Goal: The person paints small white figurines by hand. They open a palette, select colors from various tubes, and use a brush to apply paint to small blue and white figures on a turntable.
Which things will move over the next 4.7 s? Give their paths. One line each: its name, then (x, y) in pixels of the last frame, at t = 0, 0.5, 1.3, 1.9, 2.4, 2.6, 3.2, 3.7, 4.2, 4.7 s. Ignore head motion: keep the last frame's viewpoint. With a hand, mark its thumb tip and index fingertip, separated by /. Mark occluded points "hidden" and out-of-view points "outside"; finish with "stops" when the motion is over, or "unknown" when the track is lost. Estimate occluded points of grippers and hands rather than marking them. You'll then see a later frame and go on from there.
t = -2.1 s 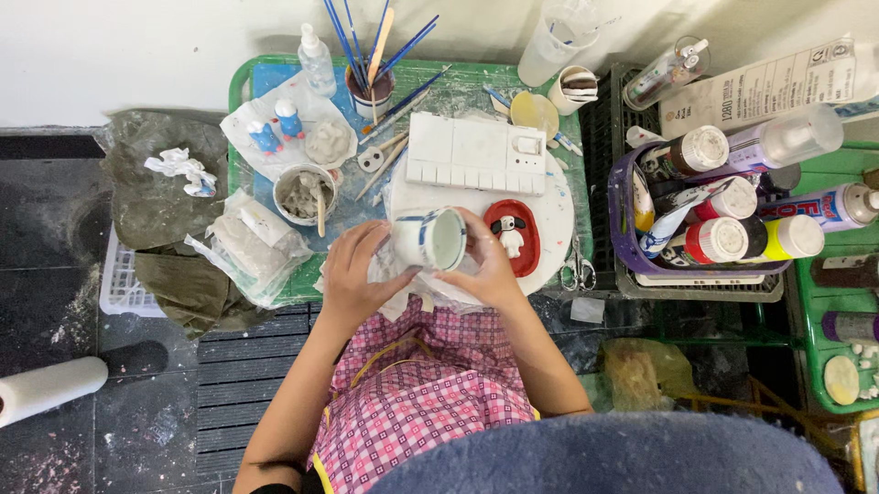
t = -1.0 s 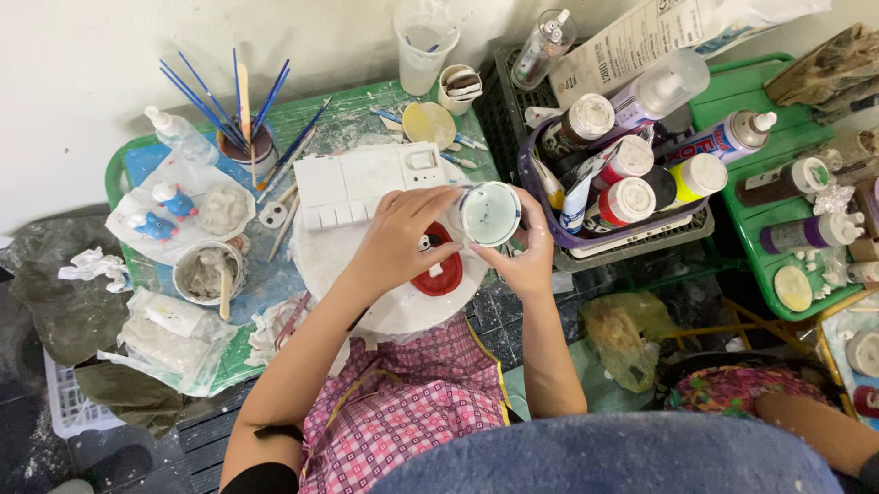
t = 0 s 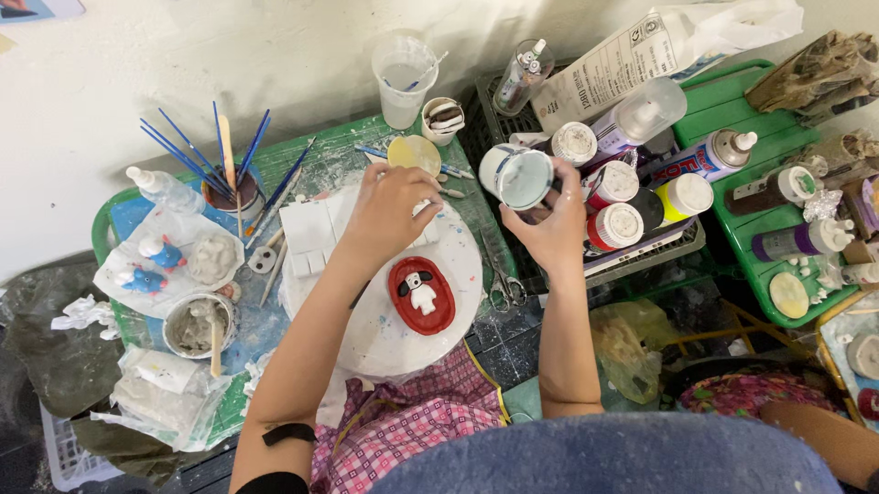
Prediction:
white cup with blue pattern: (516, 176) (541, 96) (523, 114) (530, 107) (541, 122) stops
yellow paint tube: (527, 207) (527, 207) (527, 207) (527, 207) (527, 207) (527, 207) (541, 237) (542, 226) (553, 208) (601, 214)
left hand: (437, 210)/(435, 207) (437, 183)/(426, 174) (490, 126)/(494, 119) (503, 133)/(511, 116) (527, 157)/(511, 151) (535, 172)/(515, 171) (540, 246)/(544, 243) (549, 223)/(541, 218) (588, 194)/(587, 185) (638, 207)/(640, 192)
right hand: (505, 207)/(549, 160) (530, 132)/(558, 73) (544, 96)/(547, 91) (552, 93)/(553, 90) (628, 155)/(623, 143) (647, 180)/(648, 154) (607, 259)/(631, 258) (659, 212)/(672, 205) (650, 185)/(653, 178) (593, 234)/(619, 205)

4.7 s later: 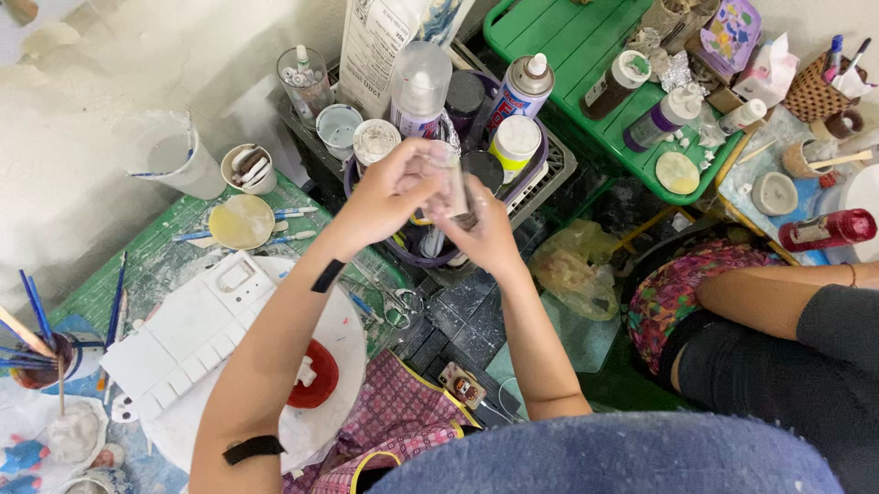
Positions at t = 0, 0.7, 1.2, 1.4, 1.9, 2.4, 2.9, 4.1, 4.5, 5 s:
yellow paint tube: (446, 185) (539, 169) (523, 165) (512, 161) (487, 127) (428, 114) (370, 185) (411, 274) (402, 289) (402, 289)
blue paint tube: (431, 240) (418, 215) (420, 206) (421, 200) (421, 200) (421, 200) (421, 200) (493, 242) (488, 293) (442, 261)
left hand: (441, 183)/(440, 164) (419, 213)/(413, 205) (492, 201)/(488, 151) (512, 182)/(508, 150) (489, 150)/(477, 123) (434, 129)/(412, 102) (386, 187)/(367, 166) (427, 259)/(423, 231) (471, 309)/(473, 291) (436, 288)/(430, 265)
right hand: (433, 218)/(447, 175) (533, 181)/(549, 157) (521, 176)/(532, 158) (543, 167)/(537, 144) (508, 153)/(532, 137) (519, 163)/(542, 160) (465, 187)/(473, 164) (547, 186)/(547, 185) (526, 183)/(510, 209) (478, 200)/(451, 182)

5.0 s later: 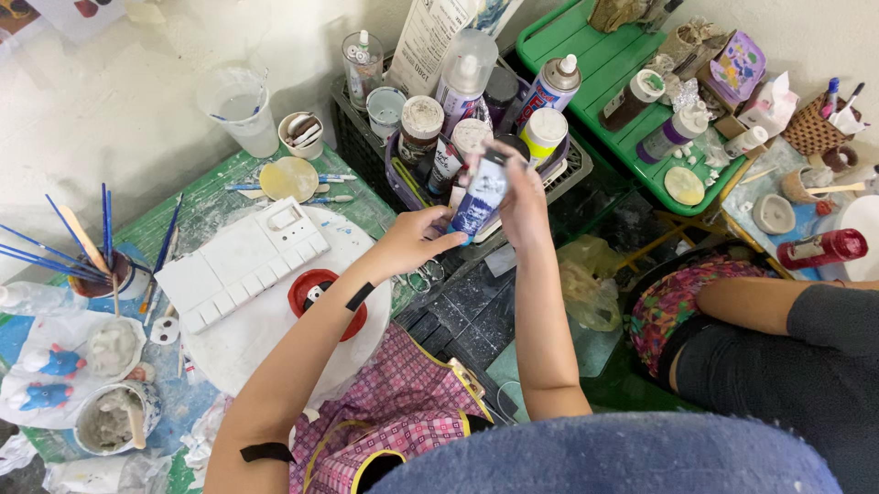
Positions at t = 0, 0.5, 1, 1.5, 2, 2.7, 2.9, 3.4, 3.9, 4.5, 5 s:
yellow paint tube: (457, 190) (457, 190) (441, 210) (430, 223) (403, 229) stops
blue paint tube: (479, 198) (455, 210) (481, 185) (424, 187) (373, 209) stops
white folding paint palette: (242, 263) (242, 263) (242, 263) (242, 263) (242, 263) (207, 283) (199, 286) (184, 276) (163, 282) stops
small white bottle with red-striped label: hidden hidden (223, 337) (223, 337) (223, 337) (187, 399) (184, 393) (187, 344) (194, 352) (284, 361) (303, 376)
small black bottle cap: hidden hidden hidden hidden hidden (184, 364) (179, 360) (184, 313) (195, 318) (305, 328) (311, 344)
left hand: (462, 239)/(457, 223) (327, 279)/(318, 250) (186, 414)/(181, 392) (210, 434)/(194, 430) (238, 376)/(195, 371) (207, 418)/(182, 416) (198, 413)/(177, 406) (197, 373)/(179, 358) (205, 381)/(188, 363) (292, 381)/(261, 363) (157, 431)/(168, 358)
right hand: (513, 153)/(488, 141) (453, 206)/(448, 186) (489, 167)/(495, 142) (457, 166)/(450, 150) (274, 290)/(258, 276) (257, 296)/(232, 288) (245, 293)/(222, 284) (178, 219)/(166, 217) (221, 212)/(211, 206) (299, 329)/(300, 329) (325, 268)/(330, 260)

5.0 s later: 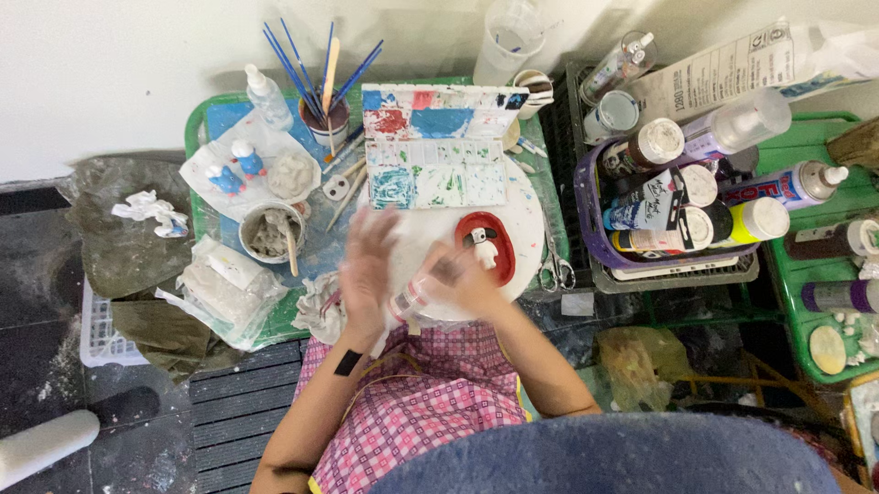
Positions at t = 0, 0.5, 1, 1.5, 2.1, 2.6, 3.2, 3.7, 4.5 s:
small white bottle with red-striped label: (420, 291) (415, 272) (469, 246) (391, 257) (419, 277) (415, 254) stops
small black bottle cap: (446, 270) (450, 258) (506, 236) (425, 272) (432, 254) (439, 235) (432, 236) (436, 245) (442, 229)
left hand: (342, 259)/(366, 205) (311, 262)/(354, 205) (327, 266)/(378, 211) (367, 246)/(378, 219) (444, 284)/(438, 281) (430, 262)/(413, 231) (423, 266)/(419, 235) (419, 270)/(421, 236) (420, 272)/(419, 240)
right hand: (503, 217)/(511, 214) (445, 266)/(446, 250) (505, 231)/(492, 230) (414, 277)/(424, 265) (416, 230)/(447, 246) (421, 230)/(437, 230) (428, 255)/(429, 229) (441, 259)/(424, 244) (453, 240)/(442, 222)

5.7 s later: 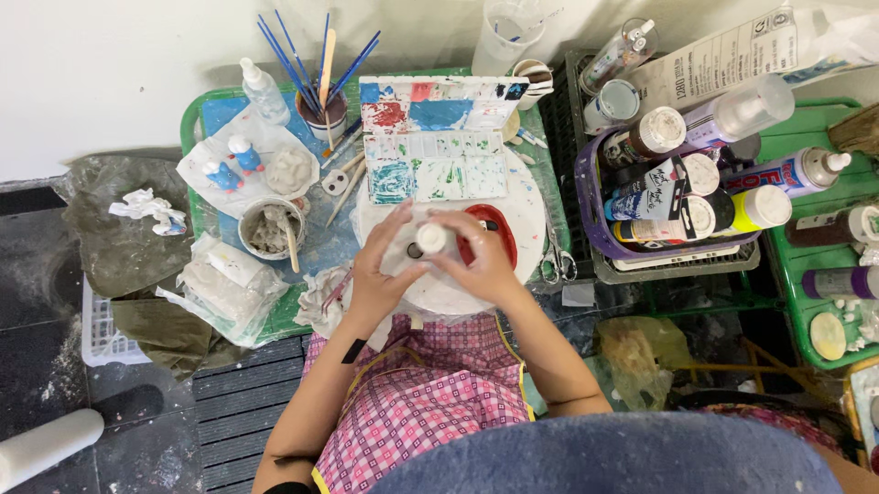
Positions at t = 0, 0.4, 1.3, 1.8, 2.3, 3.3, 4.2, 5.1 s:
small white bottle with red-striped label: (431, 239) (515, 177) (490, 164) (484, 162) (481, 160) (480, 160) (523, 168) (524, 166)
left hand: (429, 268)/(408, 214) (419, 273)/(410, 241) (415, 268)/(412, 241) (416, 269)/(407, 233) (417, 270)/(408, 234) (417, 270)/(410, 239) (417, 270)/(410, 234) (416, 270)/(408, 244)
right hand: (434, 258)/(437, 220) (500, 191)/(507, 157) (489, 180)/(490, 149) (484, 175)/(483, 147) (484, 174)/(481, 144) (484, 173)/(481, 144) (525, 183)/(526, 154) (529, 182)/(530, 152)

